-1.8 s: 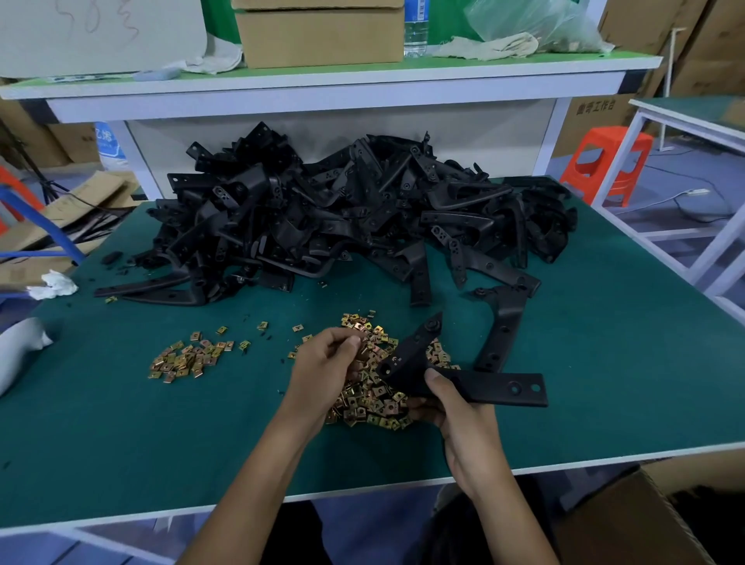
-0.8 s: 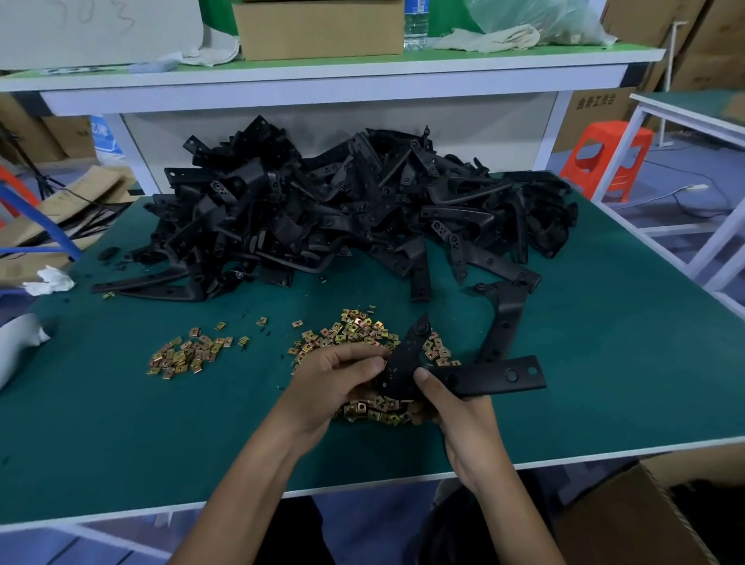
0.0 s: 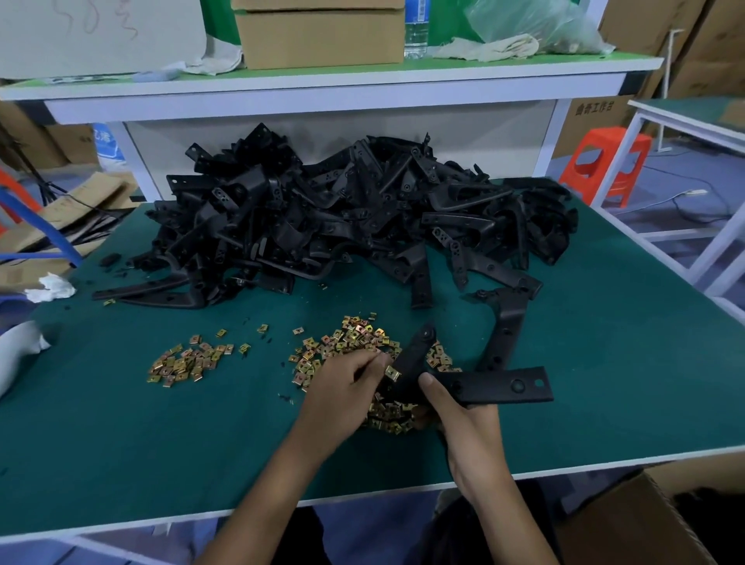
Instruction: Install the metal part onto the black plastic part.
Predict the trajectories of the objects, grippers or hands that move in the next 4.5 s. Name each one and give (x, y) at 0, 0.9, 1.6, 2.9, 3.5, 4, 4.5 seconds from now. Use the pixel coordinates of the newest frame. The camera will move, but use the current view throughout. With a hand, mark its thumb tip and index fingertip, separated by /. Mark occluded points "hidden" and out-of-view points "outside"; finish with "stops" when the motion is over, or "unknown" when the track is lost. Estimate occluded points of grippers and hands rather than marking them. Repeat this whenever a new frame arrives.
brass metal clip: (392, 374) (388, 373) (385, 381) (395, 386) (398, 389) (392, 394) (392, 394)
left hand: (388, 352)/(382, 380) (365, 352)/(359, 355) (382, 346)/(392, 335) (385, 351)/(390, 335) (376, 348)/(393, 347) (378, 350)/(390, 347) (379, 354)/(385, 327)
right hand: (424, 375)/(425, 369) (420, 377)/(423, 385) (417, 379)/(418, 390) (421, 388)/(424, 397) (419, 389)/(426, 401) (416, 392)/(424, 402) (416, 392)/(418, 399)

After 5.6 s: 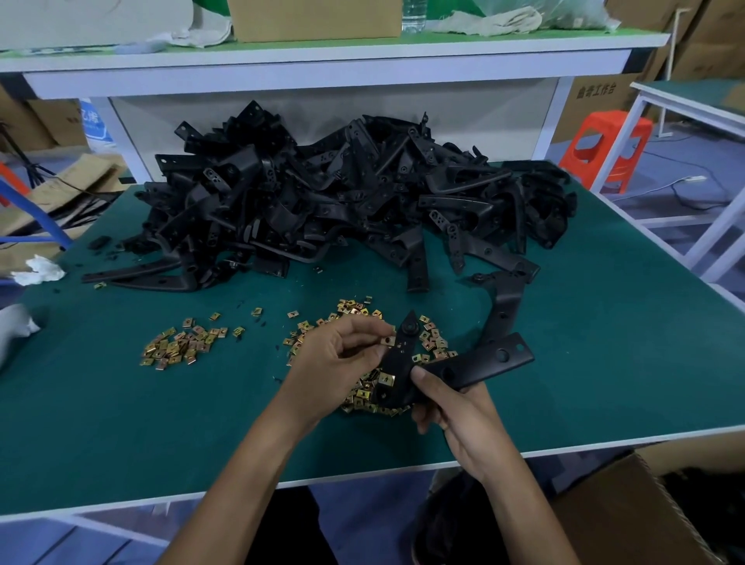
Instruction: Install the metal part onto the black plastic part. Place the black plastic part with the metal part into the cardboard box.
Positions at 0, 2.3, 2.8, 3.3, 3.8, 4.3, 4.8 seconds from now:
black plastic bracket: (503, 305) (503, 305) (500, 303) (492, 383) (567, 382) (542, 377) (498, 388)
left hand: (383, 349)/(391, 333) (410, 393)/(419, 377) (373, 391)/(383, 374) (475, 359)/(479, 376) (457, 333)/(460, 340) (422, 321)/(425, 319) (418, 377)/(426, 371)
right hand: (411, 374)/(413, 379) (570, 358)/(570, 353) (498, 317)/(513, 290) (482, 403)/(474, 344) (541, 349)/(529, 333) (507, 350)/(508, 332) (467, 360)/(444, 347)

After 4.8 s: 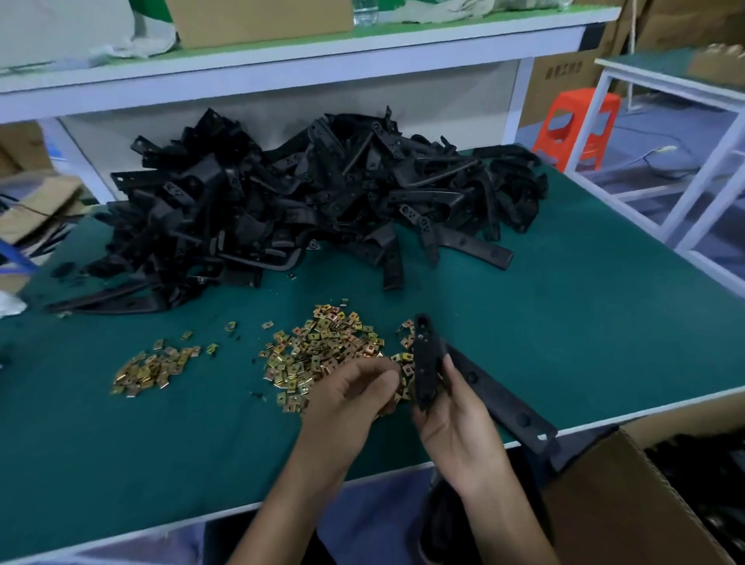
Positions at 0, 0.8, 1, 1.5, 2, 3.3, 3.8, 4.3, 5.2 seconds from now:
black plastic bracket: (475, 382) (474, 374) (503, 365) (500, 361) (497, 366) (484, 370) outside hidden hidden
black plastic bracket: (390, 257) (390, 257) (390, 257) (390, 257) (390, 257) (390, 257) (390, 257) (390, 257) (483, 358)
brass metal clip: (396, 370) (437, 364) (447, 363) (442, 364) (439, 369) (424, 383) (653, 448) hidden hidden
brass metal clip: hidden hidden hidden hidden (396, 336) (415, 342) (661, 400) hidden hidden
left hand: (393, 380)/(401, 373) (422, 388)/(419, 363) (402, 321)/(412, 322) (396, 322)/(387, 322) (390, 340)/(404, 331) (417, 346)/(414, 325) (486, 400)/(497, 377) (436, 339)/(445, 336) (521, 429)/(515, 400)
right hand: (442, 356)/(418, 346) (420, 364)/(391, 358) (457, 349)/(440, 333) (453, 350)/(436, 336) (448, 352)/(426, 338) (430, 358)/(410, 346) (679, 434)/(653, 425) (520, 346)/(509, 339) (471, 339)/(491, 304)

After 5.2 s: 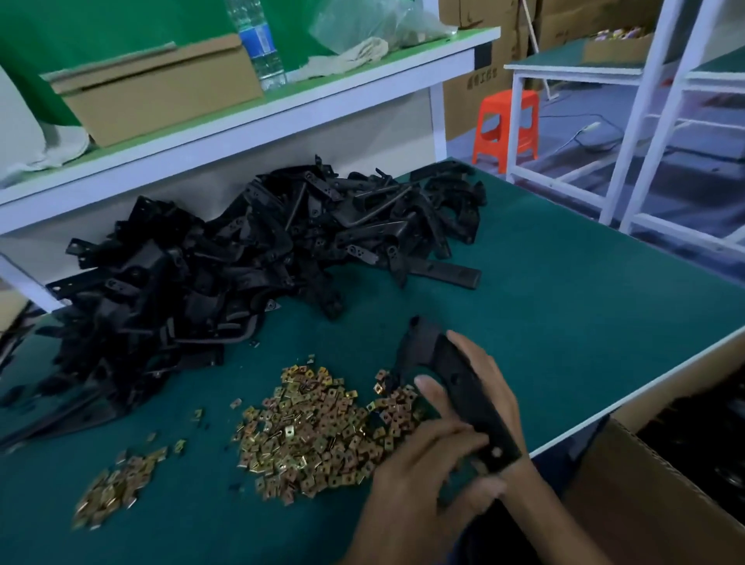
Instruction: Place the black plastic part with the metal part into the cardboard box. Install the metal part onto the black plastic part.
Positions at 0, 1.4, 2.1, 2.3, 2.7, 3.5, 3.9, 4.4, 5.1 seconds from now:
black plastic bracket: (456, 384) (460, 386) (460, 384) (460, 383) (459, 384) (445, 379) (426, 351) (444, 341) (451, 339)
left hand: (495, 465)/(486, 431) (379, 422)/(385, 414) (382, 422)/(386, 415) (381, 422)/(385, 416) (382, 421)/(384, 405) (388, 415)/(389, 390) (383, 363)/(363, 348) (359, 366)/(353, 362) (350, 375)/(342, 371)
right hand: (435, 373)/(446, 331) (415, 386)/(407, 359) (406, 396)/(404, 361) (407, 398)/(402, 364) (406, 398)/(401, 364) (398, 391)/(401, 364) (391, 351)/(394, 331) (415, 339)/(413, 329) (420, 334)/(409, 337)

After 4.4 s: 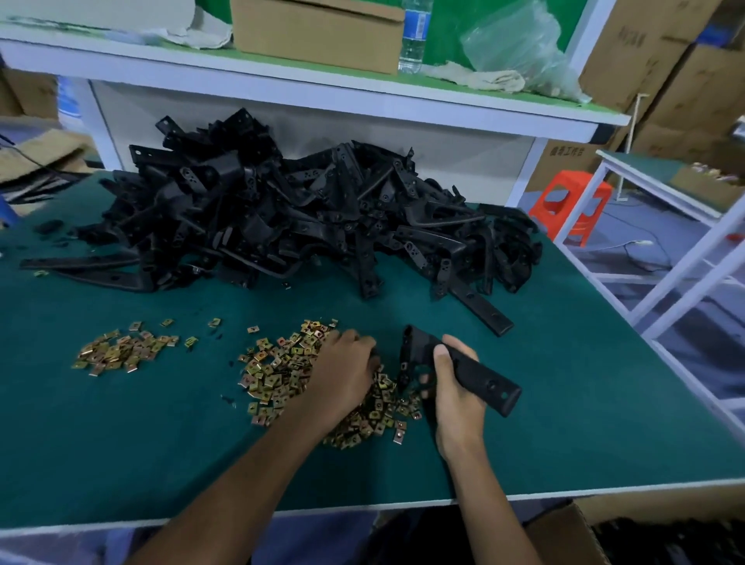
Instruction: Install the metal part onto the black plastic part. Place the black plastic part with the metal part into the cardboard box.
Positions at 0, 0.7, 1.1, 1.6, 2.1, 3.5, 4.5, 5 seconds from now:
black plastic bracket: (456, 365) (461, 367) (463, 369) (471, 371) (465, 372) hidden hidden hidden
black plastic bracket: (367, 269) (367, 269) (367, 269) (367, 269) (367, 269) (367, 269) (387, 274) (483, 357)
left hand: (378, 349)/(372, 343) (367, 353)/(360, 346) (385, 347)/(391, 344) (397, 358)/(396, 342) (399, 354)/(400, 350) (373, 350)/(373, 330) (375, 305)/(373, 293) (418, 376)/(414, 348)
right hand: (442, 349)/(444, 340) (448, 348)/(437, 346) (439, 349)/(434, 347) (439, 350)/(438, 346) (431, 354)/(435, 347) outside (436, 340)/(451, 326) (485, 331)/(490, 320)

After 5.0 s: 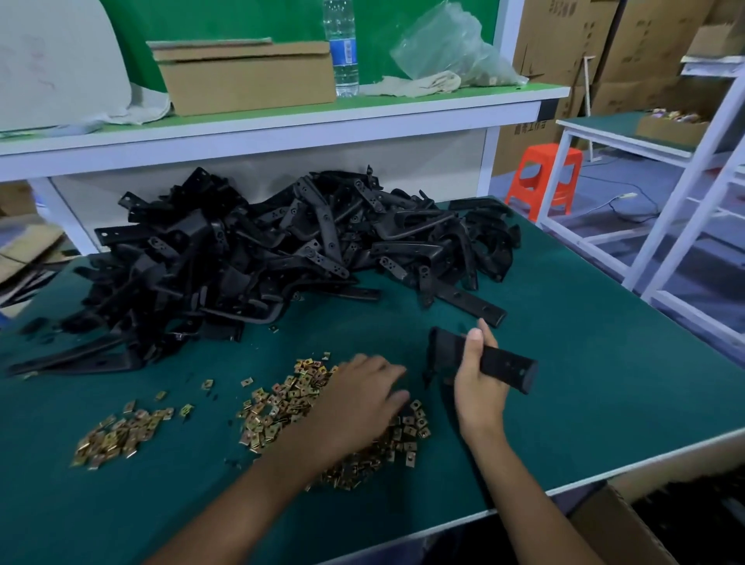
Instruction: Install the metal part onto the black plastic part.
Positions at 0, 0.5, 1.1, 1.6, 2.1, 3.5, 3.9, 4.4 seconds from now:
black plastic bracket: (480, 356) (484, 360) (482, 361) (470, 358) (466, 359) (453, 338) (455, 347) (451, 349)
brass metal clip: hidden hidden hidden (411, 368) (407, 370) (409, 349) (412, 358) (409, 362)
left hand: (415, 394)/(408, 364) (382, 373)/(375, 379) (409, 378)/(410, 374) (408, 370)/(409, 367) (407, 372)/(413, 373) (383, 353)/(379, 347) (378, 339)/(385, 322) (380, 336)/(382, 323)
right hand: (473, 332)/(477, 318) (482, 333)/(474, 322) (472, 335)/(460, 331) (430, 349)/(427, 321) (424, 353)/(422, 327) (421, 322)/(416, 297) (420, 333)/(416, 306) (415, 335)/(408, 309)

